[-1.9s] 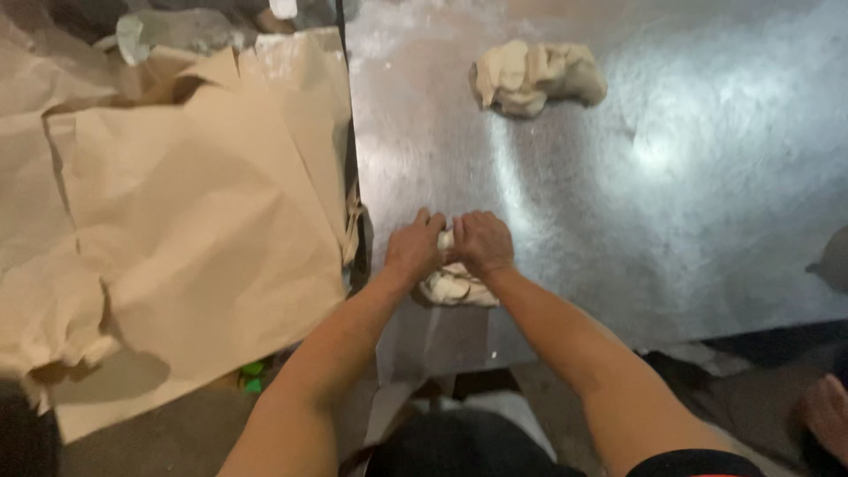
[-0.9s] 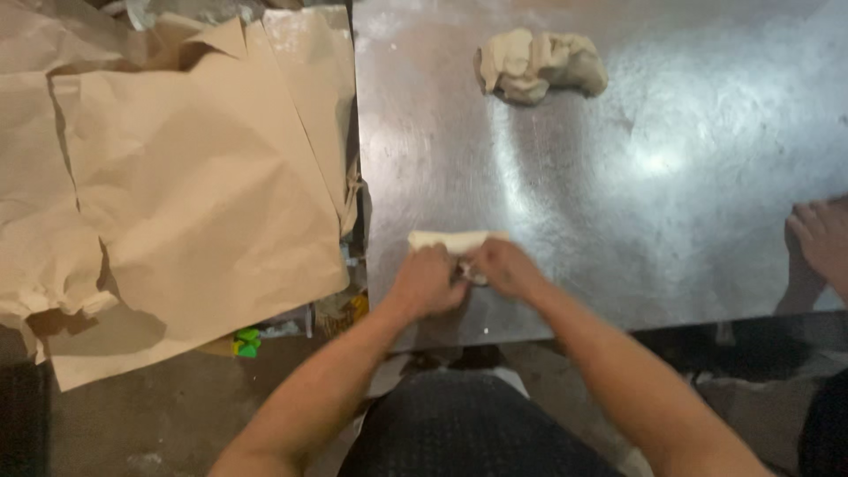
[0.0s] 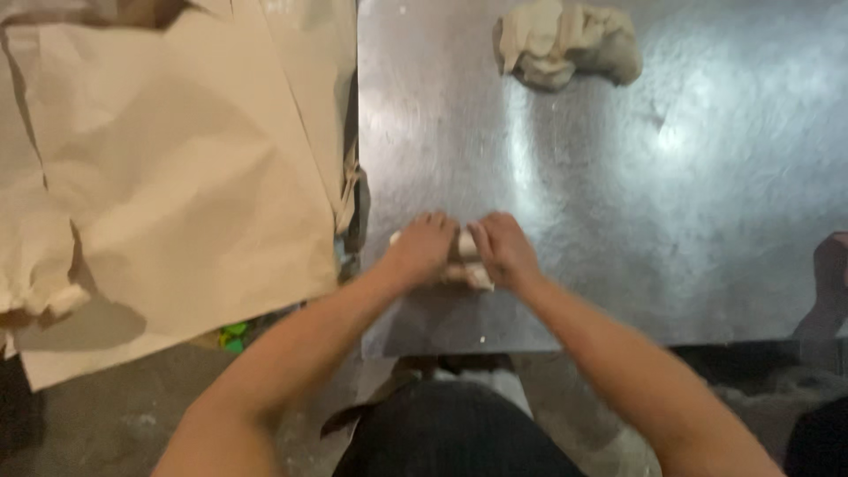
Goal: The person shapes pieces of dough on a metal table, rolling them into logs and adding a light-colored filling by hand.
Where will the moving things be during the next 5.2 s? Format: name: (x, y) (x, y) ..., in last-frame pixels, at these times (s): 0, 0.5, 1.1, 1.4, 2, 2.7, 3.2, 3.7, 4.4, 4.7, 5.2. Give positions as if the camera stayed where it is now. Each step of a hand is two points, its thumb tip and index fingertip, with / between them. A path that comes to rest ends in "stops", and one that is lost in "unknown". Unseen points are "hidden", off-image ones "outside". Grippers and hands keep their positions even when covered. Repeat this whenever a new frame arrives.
pale dough piece / log: (458, 254) (459, 250) (455, 247) (460, 254) (470, 264) (489, 247) (476, 251) (637, 214) hidden hidden hidden
pale dough piece / log: (607, 42) (607, 42) (607, 42) (607, 42) (607, 42) (607, 42) (607, 42) (607, 42) (607, 42) outside outside
left hand: (464, 269)/(454, 225) (465, 248)/(446, 222) (456, 243)/(447, 223) (450, 250)/(448, 230) (448, 280)/(450, 252) (475, 270)/(466, 220) (422, 261)/(428, 217) (465, 234)/(457, 186) (499, 227)/(489, 210) (504, 230)/(495, 213) (500, 226)/(485, 210)
right hand: (465, 233)/(471, 231) (458, 227)/(464, 221) (460, 244)/(464, 239) (460, 234)/(462, 226) (501, 277)/(491, 240) (511, 265)/(535, 225) (491, 280)/(505, 218) (652, 216)/(632, 204) (703, 77)/(718, 39) (600, 76)/(621, 50) (692, 199)/(701, 186)

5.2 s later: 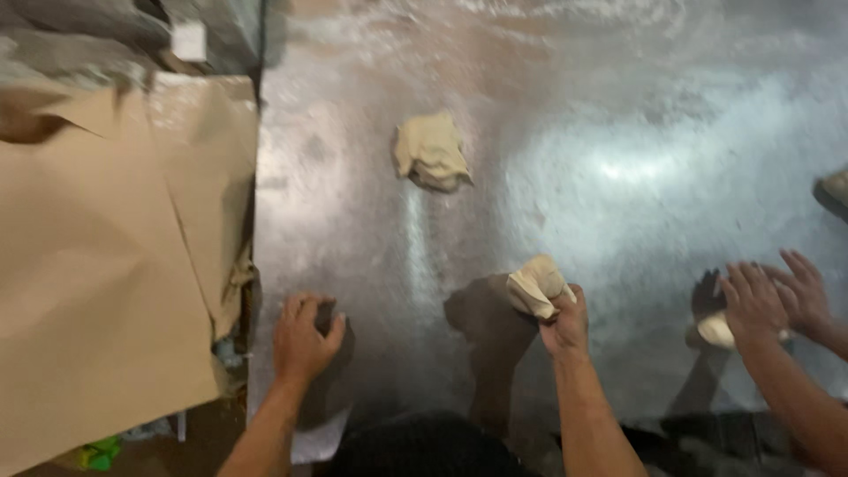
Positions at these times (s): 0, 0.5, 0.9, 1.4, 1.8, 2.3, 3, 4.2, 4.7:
pale dough piece / log: (539, 286) outside outside outside outside outside (203, 438) (204, 434) (198, 455)
left hand: (345, 319)/(333, 302) (331, 436)/(329, 379) outside/(8, 472) outside outside outside (275, 447)/(279, 392) (256, 342)/(259, 324) (246, 416)/(239, 382)
right hand: (550, 295)/(559, 282) (360, 439)/(405, 371) outside/(223, 421) outside/(149, 468) outside outside/(221, 441) (268, 448)/(282, 396) (244, 317)/(268, 323) (262, 376)/(289, 364)

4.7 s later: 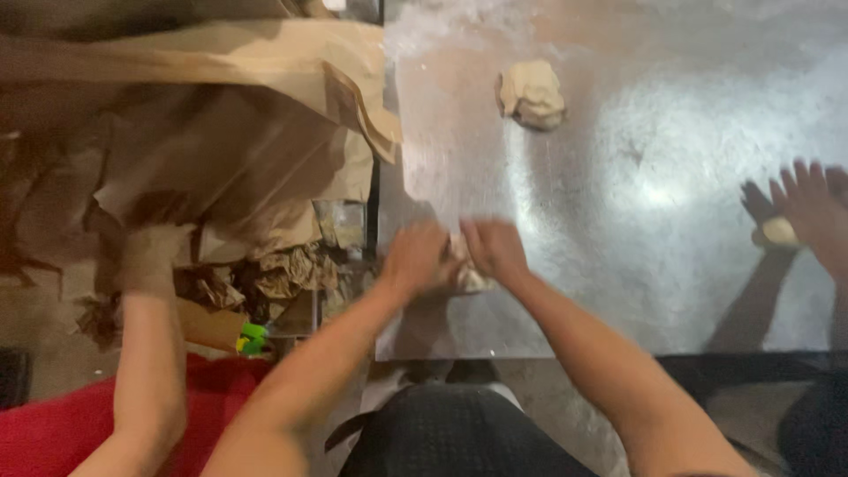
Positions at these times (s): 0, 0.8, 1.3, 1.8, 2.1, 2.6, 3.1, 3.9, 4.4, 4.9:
pale dough piece / log: (462, 265) (455, 252) (450, 278) (452, 274) (454, 291) (459, 270) (450, 269) (471, 280) (466, 261) (463, 285)
left hand: (453, 270)/(442, 246) (457, 287)/(454, 254) (443, 272)/(438, 250) (459, 308)/(452, 286) (461, 269)/(455, 245) (466, 271)/(449, 253) (464, 277)/(443, 254) (477, 295)/(458, 265) (467, 271)/(451, 247) (457, 317)/(451, 276)
right hand: (454, 246)/(464, 245) (460, 279)/(460, 256) (460, 257)/(458, 247) (466, 282)/(467, 277) (459, 252)/(466, 258) (461, 252)/(471, 255) (456, 264)/(462, 256) (469, 265)/(471, 260) (461, 249)/(465, 243) (471, 302)/(464, 271)

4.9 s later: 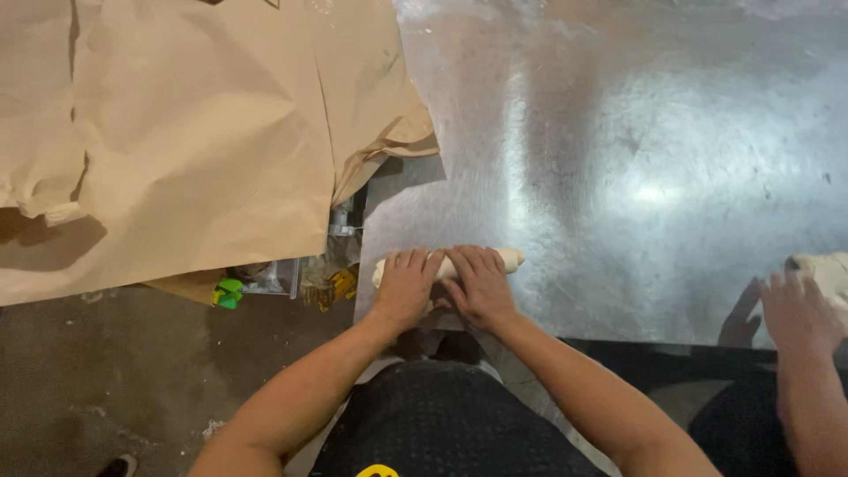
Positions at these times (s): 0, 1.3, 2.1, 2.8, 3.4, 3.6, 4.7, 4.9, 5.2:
pale dough piece / log: (448, 265) (501, 249) (553, 420) outside outside outside outside outside hidden
left hand: (435, 295)/(438, 254) (463, 276)/(466, 223) (485, 430)/(520, 389) outside outside outside outside outside outside
right hand: (452, 284)/(453, 252) (500, 293)/(522, 254) (551, 440)/(600, 411) outside outside outside outside outside outside

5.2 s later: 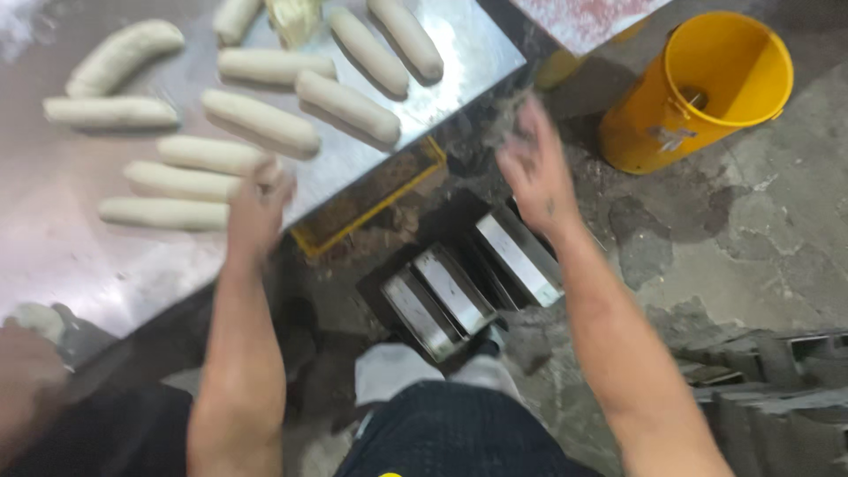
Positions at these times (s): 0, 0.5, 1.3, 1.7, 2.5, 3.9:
pale dough log: (347, 107) (347, 107) (347, 107) (347, 107) (347, 107) (103, 99)
left hand: (292, 180)/(273, 161) (363, 349)/(342, 346) (382, 283)/(368, 280) (390, 288)/(377, 286) (364, 286)/(353, 278) (84, 68)/(96, 76)
right hand: (517, 162)/(544, 121) (585, 297)/(594, 299) (620, 340)/(610, 348) (630, 347)/(617, 356) (545, 322)/(540, 347) (247, 22)/outside

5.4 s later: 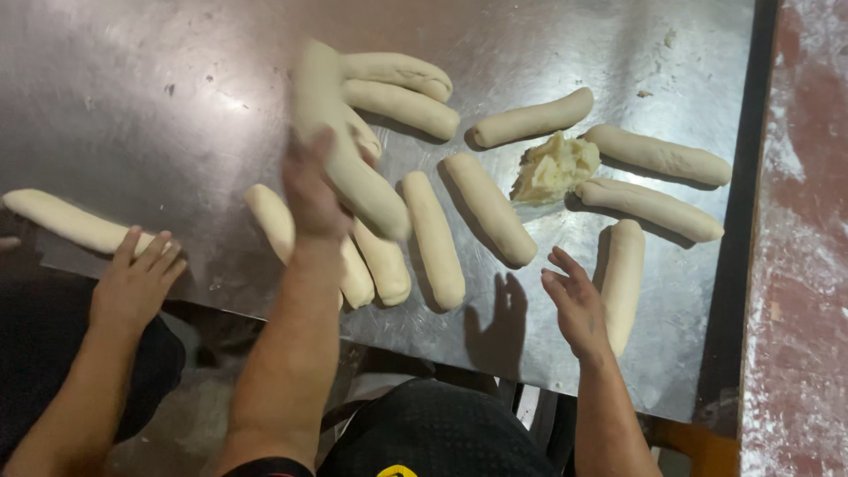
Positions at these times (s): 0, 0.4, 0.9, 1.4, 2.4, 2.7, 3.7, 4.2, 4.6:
pale dough log: (339, 143) (275, 128) stops
left hand: (324, 137)/(331, 116) (364, 240)/(335, 204) (405, 285)/(383, 241) (417, 297)/(402, 250) (465, 206)/(419, 177) (453, 234)/(428, 183) (443, 222)/(440, 227) (450, 209)/(412, 172) (291, 220)/(269, 192)
right hand: (544, 275)/(555, 246) (519, 239)/(537, 212) (489, 222)/(512, 194) (549, 252)/(546, 246) (479, 210)/(408, 200) (477, 216)/(397, 204) (486, 195)/(444, 186) (459, 203)/(402, 192) (468, 198)/(393, 201)

